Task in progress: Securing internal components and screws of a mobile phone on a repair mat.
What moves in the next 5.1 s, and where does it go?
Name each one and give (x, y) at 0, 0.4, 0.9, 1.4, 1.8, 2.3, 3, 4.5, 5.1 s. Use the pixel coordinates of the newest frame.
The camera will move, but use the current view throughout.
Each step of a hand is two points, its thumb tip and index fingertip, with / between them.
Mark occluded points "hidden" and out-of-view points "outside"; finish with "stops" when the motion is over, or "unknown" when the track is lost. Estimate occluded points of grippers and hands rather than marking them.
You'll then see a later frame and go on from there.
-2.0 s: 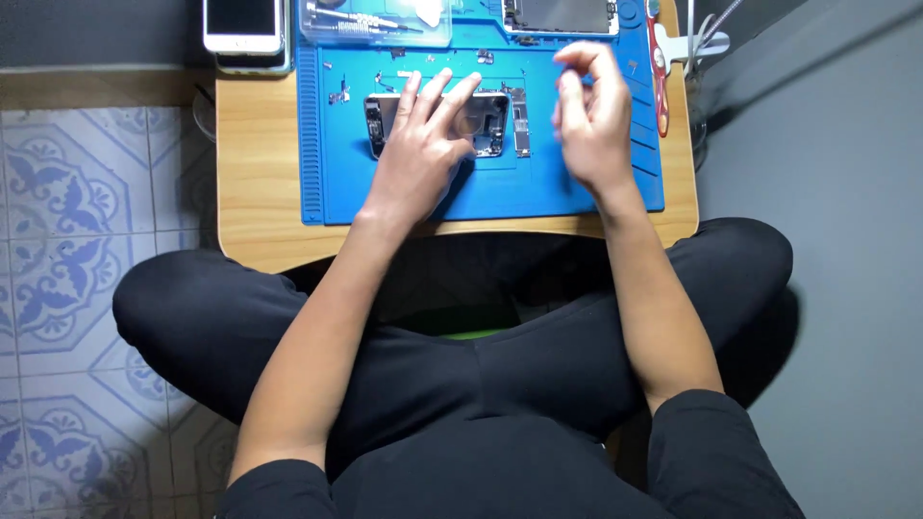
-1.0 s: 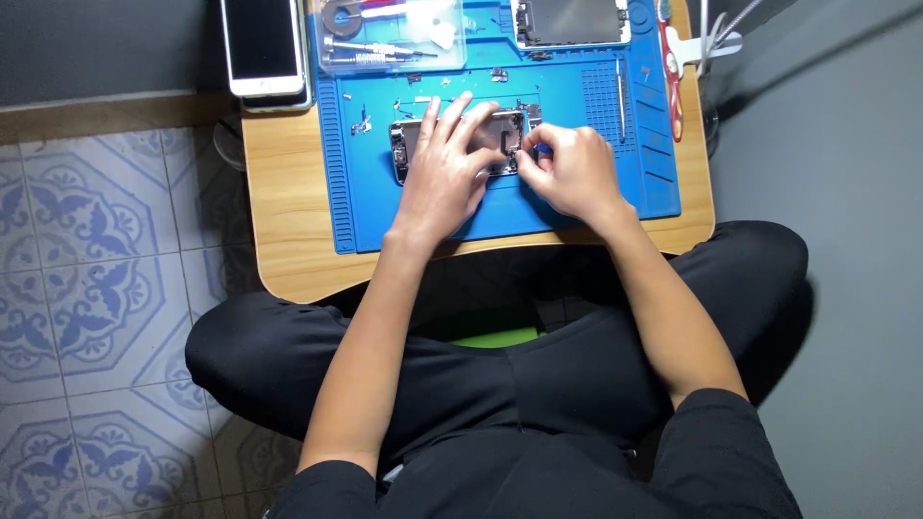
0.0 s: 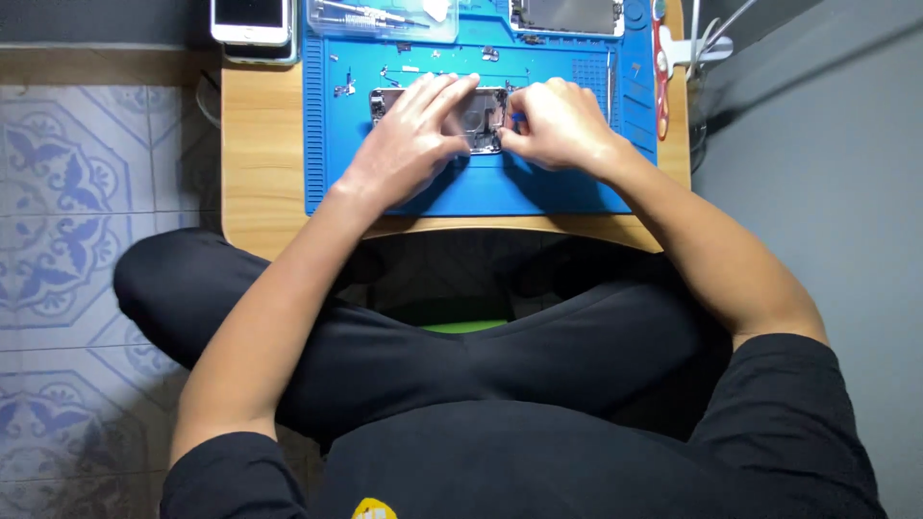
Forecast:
opened phone chassis: (438, 121) (433, 118) (424, 115) (412, 111) (431, 113) stops
small blue screwdriver: (522, 110) (523, 114) (490, 24) outside outside outside stops
curved metal tweezers: (609, 84) (609, 84) (609, 84) (609, 84) (609, 84) (612, 88) (610, 91) (661, 44) (638, 54)
left hand: (452, 151)/(461, 147) (449, 148)/(455, 143) (444, 161)/(462, 148) (447, 157)/(460, 131) (451, 160)/(467, 138) (445, 159)/(458, 142) (448, 158)/(459, 146) (446, 152)/(489, 123) (442, 153)/(488, 126)
right hand: (512, 131)/(523, 133) (508, 117)/(521, 116) outside outside outside (614, 45)/(613, 41) (630, 73)/(625, 54) (628, 51)/(632, 54) (612, 61)/(618, 63)

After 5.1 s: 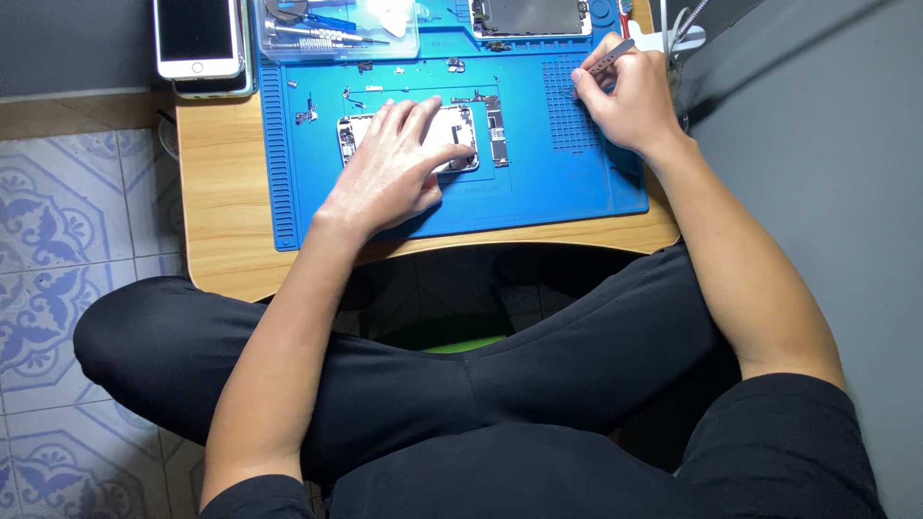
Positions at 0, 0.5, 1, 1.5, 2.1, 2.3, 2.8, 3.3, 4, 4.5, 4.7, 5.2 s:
curved metal tweezers: (606, 61) (603, 63) (600, 62) (545, 97) (517, 119) (520, 120) (522, 133) (537, 109) (542, 105) (539, 129) (539, 134) (534, 152)
left hand: (424, 178)/(465, 147) (425, 180)/(461, 138) (433, 178)/(451, 136) (461, 156)/(456, 147) (456, 147)/(454, 146) (453, 142)/(453, 144) (445, 133)/(442, 137) (451, 138)/(449, 136) (458, 149)/(455, 146) (460, 144)/(457, 137) (463, 146)/(459, 136) (459, 139)/(457, 137)
right hand: (579, 71)/(585, 72) (577, 71)/(583, 73) (576, 71)/(580, 72) (504, 116)/(511, 113) (480, 133)/(488, 128) (480, 136)/(490, 130) (482, 137)/(492, 131) (498, 113)/(493, 97) (498, 118)/(505, 108) (488, 138)/(496, 123) (489, 142)/(492, 126) (492, 142)/(486, 145)

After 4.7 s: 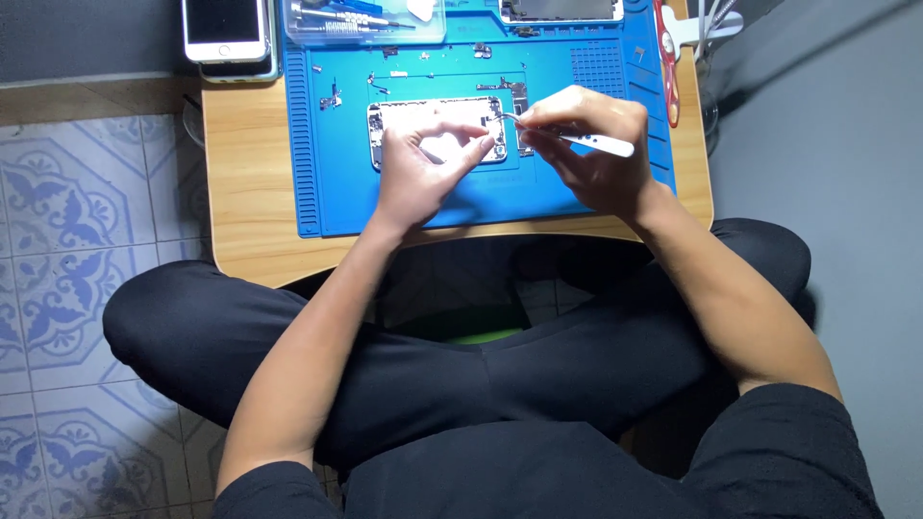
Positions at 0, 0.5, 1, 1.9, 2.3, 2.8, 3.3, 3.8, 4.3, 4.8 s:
curved metal tweezers: (570, 134) (565, 152) (566, 153) (562, 155) (563, 130) (564, 121) (556, 116) (535, 138) stops
left hand: (489, 144)/(485, 134) (486, 137)/(483, 135) (487, 139)/(485, 136) (485, 142)/(486, 135) (491, 149)/(494, 132) (458, 167)/(452, 156) (452, 167)/(453, 162) (455, 159)/(460, 156) (458, 156)/(464, 149) (455, 150)/(462, 150)
right hand: (517, 141)/(521, 125) (521, 141)/(515, 143) (520, 146)/(513, 143) (514, 145)/(509, 146) (515, 134)/(514, 134) (517, 136)/(521, 133) (515, 129)/(514, 124) (501, 148)/(499, 146) stops

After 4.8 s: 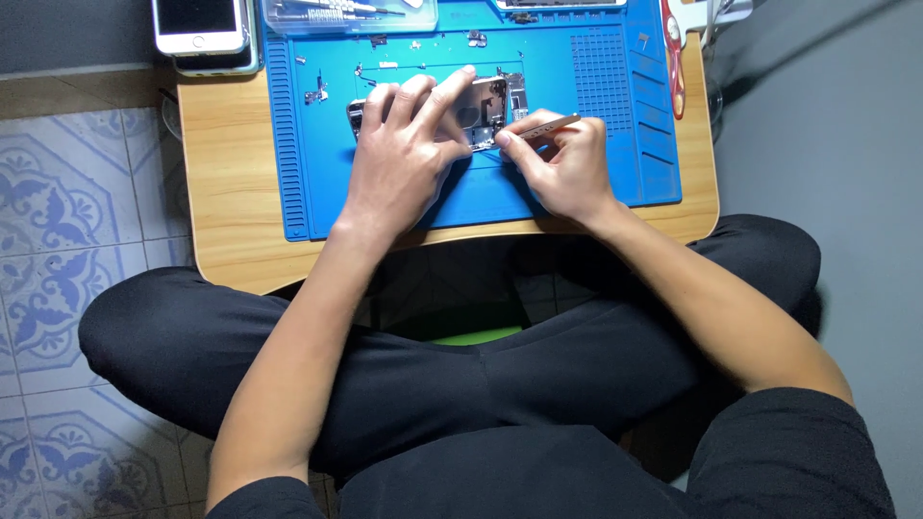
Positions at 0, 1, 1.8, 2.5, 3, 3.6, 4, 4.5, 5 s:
curved metal tweezers: (534, 133) (521, 136) (523, 134) (523, 132) (520, 132) (594, 92) (623, 67) (624, 78) (637, 49)
right hand: (503, 137)/(502, 136) (490, 140)/(489, 138) (490, 140)/(489, 139) (490, 137)/(489, 136) (490, 136)/(489, 138) (554, 87)/(552, 75) (623, 54)/(617, 32) (622, 80)/(623, 53) (645, 53)/(644, 35)

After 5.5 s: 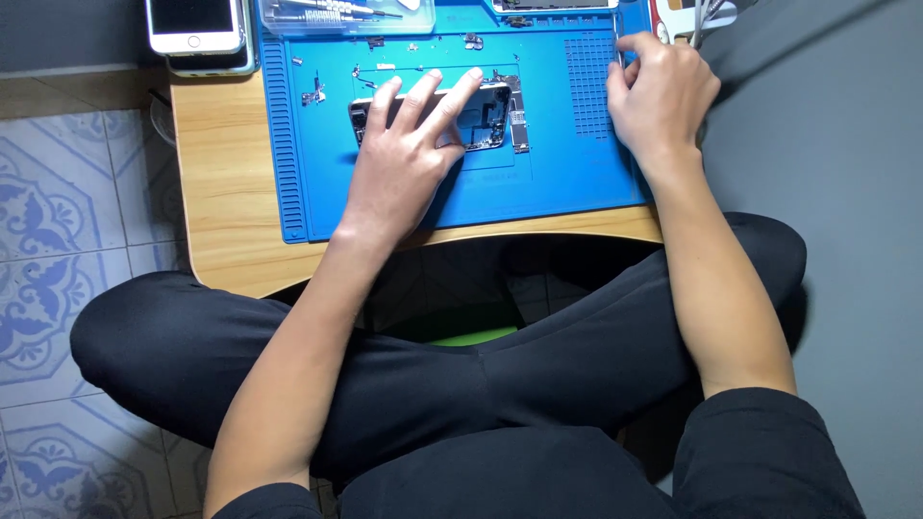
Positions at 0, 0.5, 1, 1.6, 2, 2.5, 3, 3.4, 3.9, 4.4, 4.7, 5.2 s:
small blue screwdriver: hidden hidden hidden hidden outside (529, 121) (516, 115) (503, 114) (506, 115) (500, 114) stops
curved metal tweezers: (619, 43) (607, 44) (618, 71) stops
left hand: (443, 146)/(448, 150) (446, 141)/(444, 148) (452, 145)/(450, 144) (446, 143)/(448, 142) (447, 144)/(451, 148) (445, 147)/(455, 142) (447, 149)/(455, 145) (448, 146)/(456, 146) (450, 144)/(459, 144) stops
right hand: (621, 58)/(624, 40) (617, 57)/(618, 41) outside outside outside (519, 129)/(522, 93) (502, 138)/(510, 98) (500, 137)/(510, 94) (502, 138)/(514, 89) (486, 134)/(518, 91) stops

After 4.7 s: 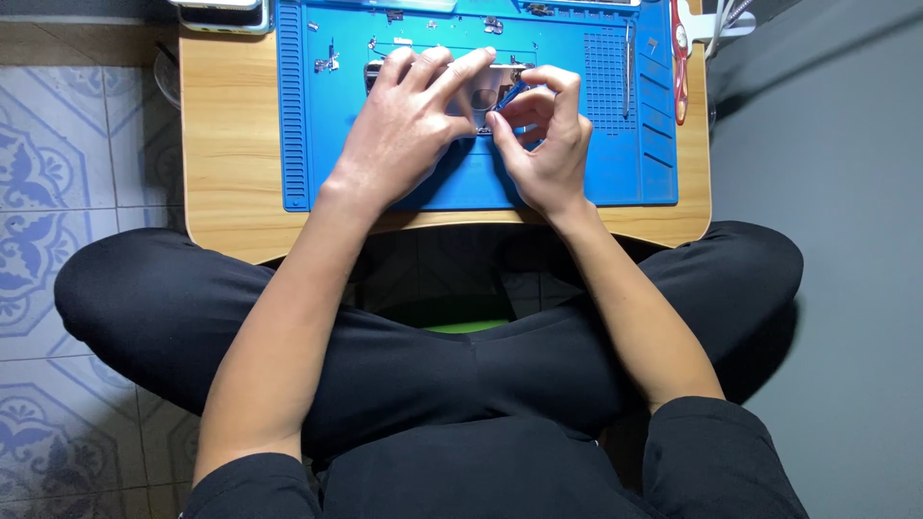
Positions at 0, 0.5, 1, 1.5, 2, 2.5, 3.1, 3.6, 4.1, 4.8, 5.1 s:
right hand: (493, 116)/(527, 74) (491, 114)/(524, 73) (495, 114)/(537, 68) (494, 113)/(538, 64) (501, 108)/(547, 62) (497, 113)/(543, 64) stops

